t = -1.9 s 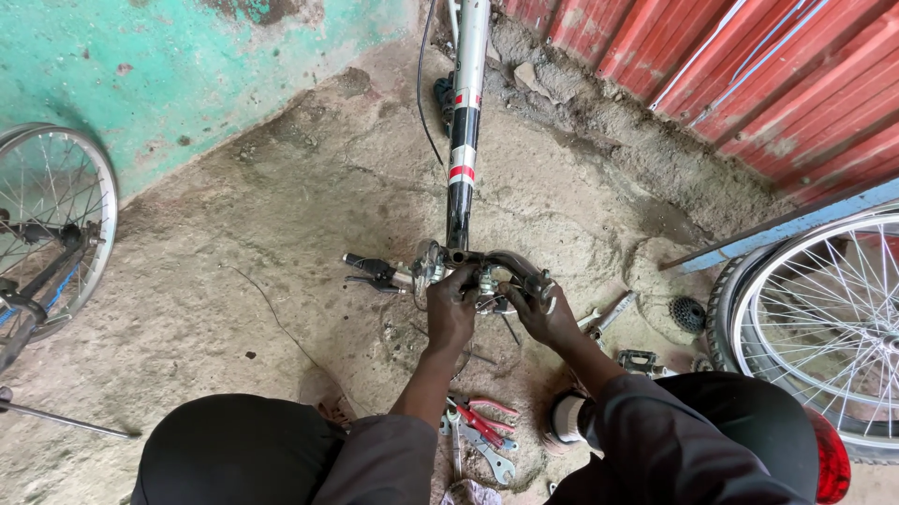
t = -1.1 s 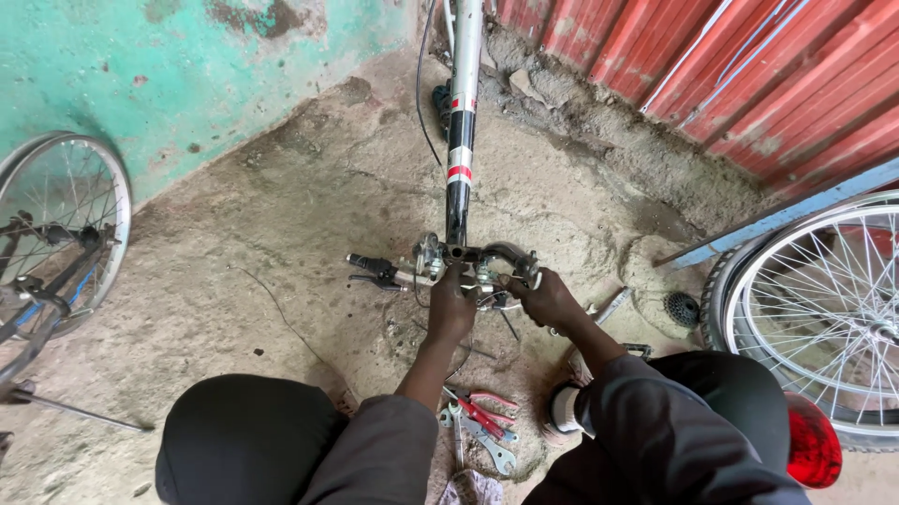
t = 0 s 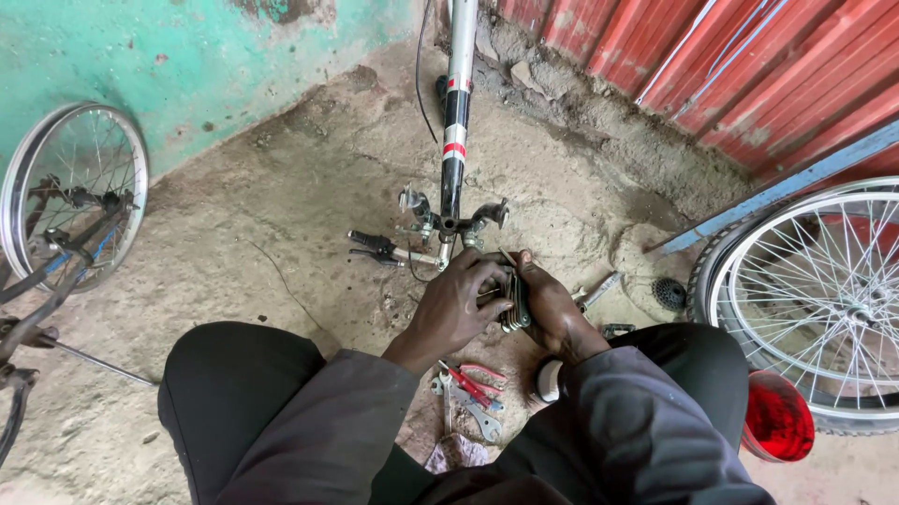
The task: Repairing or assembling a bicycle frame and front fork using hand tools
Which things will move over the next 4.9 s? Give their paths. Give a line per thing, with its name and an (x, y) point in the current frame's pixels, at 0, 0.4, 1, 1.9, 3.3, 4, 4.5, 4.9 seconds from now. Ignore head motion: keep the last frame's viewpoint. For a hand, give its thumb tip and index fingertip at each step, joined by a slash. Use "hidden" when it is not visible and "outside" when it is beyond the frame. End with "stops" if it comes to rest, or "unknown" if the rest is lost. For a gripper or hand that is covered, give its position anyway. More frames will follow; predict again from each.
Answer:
folding hex key set: (513, 300) (514, 298) (515, 298) (475, 303) hidden (479, 279) (476, 295) (467, 304)
left hand: (506, 304)/(502, 283) (484, 275)/(487, 269) (479, 277)/(479, 271) (474, 271)/(470, 271) (484, 266)/(479, 268) (466, 260)/(462, 261) (480, 269)/(480, 268) (471, 269)/(470, 269)
right hand: (529, 259)/(500, 266) (508, 262)/(497, 265) (497, 281)/(498, 274) (470, 294)/(475, 282) (473, 272)/(465, 272) (464, 265)/(491, 263) (463, 310)/(489, 271) (454, 315)/(462, 306)

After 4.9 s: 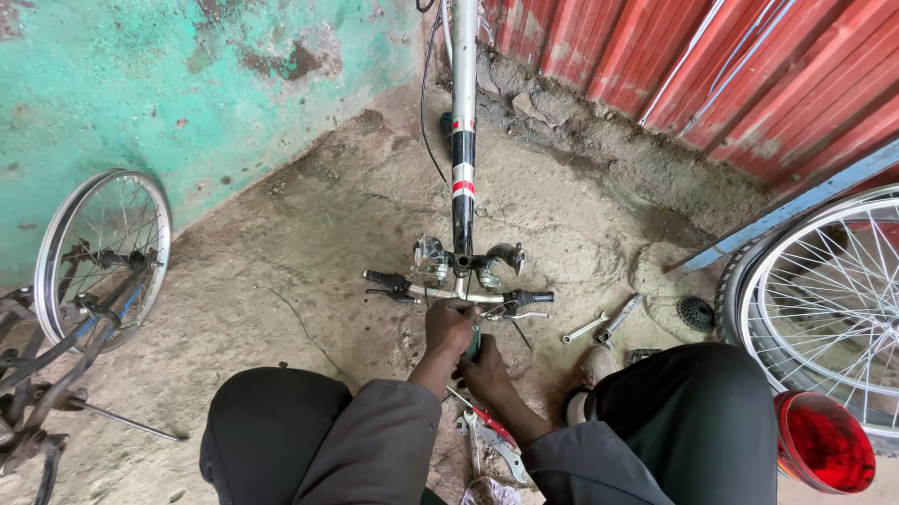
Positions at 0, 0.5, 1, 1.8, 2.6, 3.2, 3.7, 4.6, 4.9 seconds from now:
folding hex key set: (473, 344) (447, 331) (448, 329) (448, 336) (447, 314) (444, 321) (451, 329) (441, 342) (438, 336)
left hand: (474, 308)/(474, 307) (446, 293)/(442, 292) (448, 290)/(443, 289) (444, 292)/(437, 291) (443, 290)/(436, 287) (445, 284)/(440, 288) (439, 291)/(439, 293) (443, 297)/(437, 296) (436, 289)/(440, 294)
right hand: (461, 357)/(469, 346) (440, 334)/(434, 325) (439, 329)/(434, 322) (443, 324)/(438, 323) (442, 323)/(441, 311) (439, 323)/(453, 307) (463, 317)/(473, 324) (451, 330)/(446, 322) (450, 338)/(437, 337)

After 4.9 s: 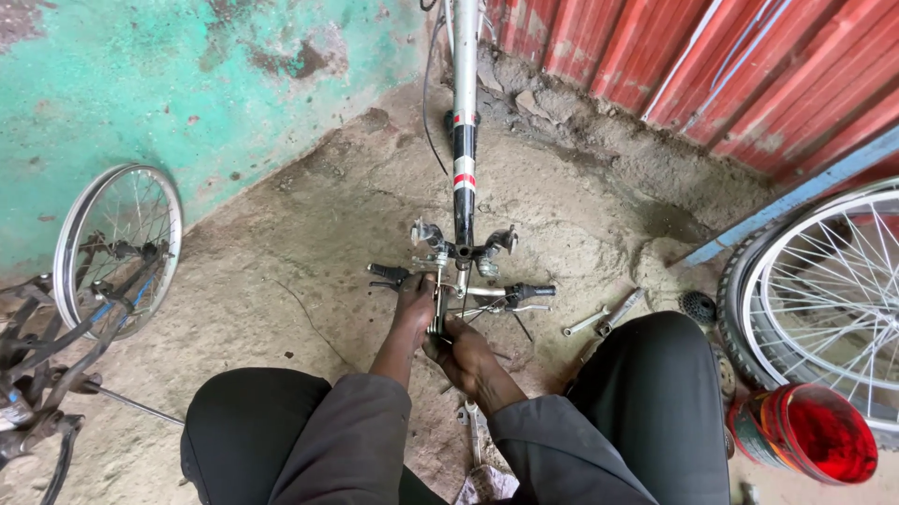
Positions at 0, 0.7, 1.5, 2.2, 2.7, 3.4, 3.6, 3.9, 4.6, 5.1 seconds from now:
folding hex key set: (438, 318) (446, 330) (443, 322) (452, 348) (464, 350) (430, 333) stops
left hand: (438, 273)/(443, 278) (425, 286)/(428, 281) (455, 275)/(437, 285) (440, 273)/(440, 278) (436, 271)/(445, 273) (429, 267)/(443, 274) (449, 271)/(452, 284) (470, 280)/(475, 285) (467, 279)/(476, 288) (470, 274)/(473, 280)
right hand: (452, 321)/(439, 320) (452, 317)/(447, 314) (424, 331)/(442, 324) (444, 342)/(455, 327) (463, 339)/(469, 327) (487, 342)/(494, 326) (544, 289)/(544, 284) (520, 273)/(516, 272) (500, 277)/(497, 279) (493, 280)/(498, 281)

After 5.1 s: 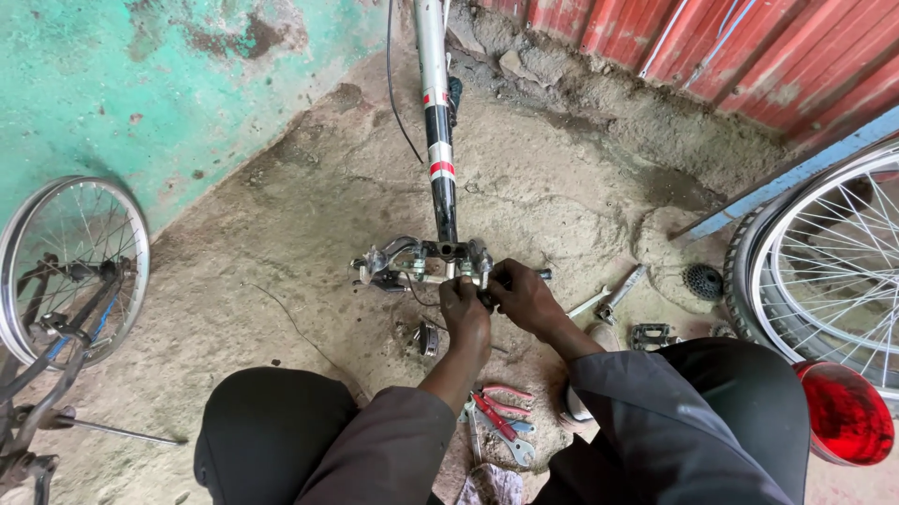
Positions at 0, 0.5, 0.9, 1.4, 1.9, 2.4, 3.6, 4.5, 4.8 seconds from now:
black bicycle front fork with brakes: (433, 252) (432, 255) (437, 255) (439, 251) (438, 255) (437, 251) (434, 254) (455, 247) (460, 248)
left hand: (461, 278)/(465, 284) (452, 282)/(465, 285) (462, 285)/(471, 287) (465, 282)/(474, 286) (461, 283)/(473, 289) (460, 285)/(473, 280) (456, 295)/(461, 294) (417, 280)/(419, 282) (431, 277)/(430, 278)
right hand: (486, 284)/(491, 283) (490, 278)/(496, 278) (490, 278)/(495, 278) (490, 280)/(493, 280) (489, 282)/(492, 284) (487, 284)/(491, 283) (482, 279)/(485, 283) (476, 277)/(470, 280) (473, 275)/(477, 282)

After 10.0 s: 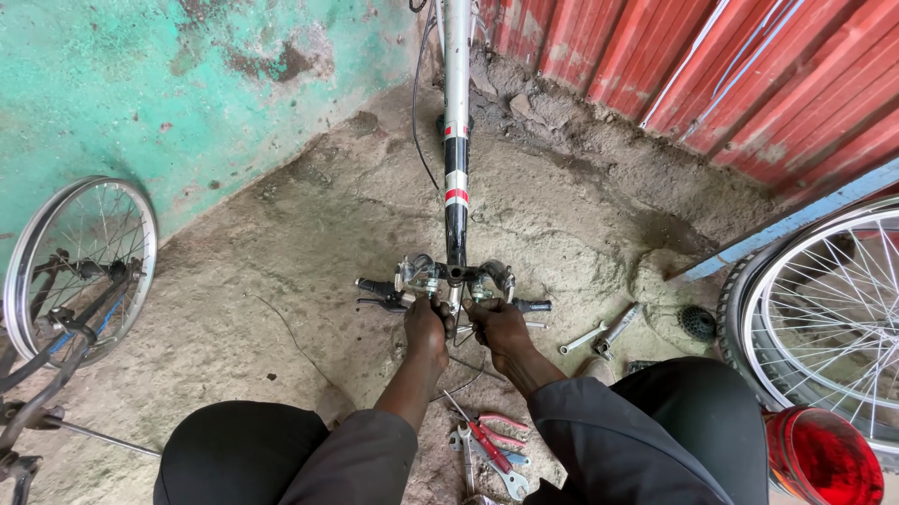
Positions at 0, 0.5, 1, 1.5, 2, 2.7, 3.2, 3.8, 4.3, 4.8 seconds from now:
right hand: (471, 307)/(477, 312) (470, 304)/(476, 311) (470, 305)/(473, 311) (471, 303)/(474, 309) (474, 304)/(475, 308) (489, 309)/(486, 311) (475, 306)/(478, 310) stops

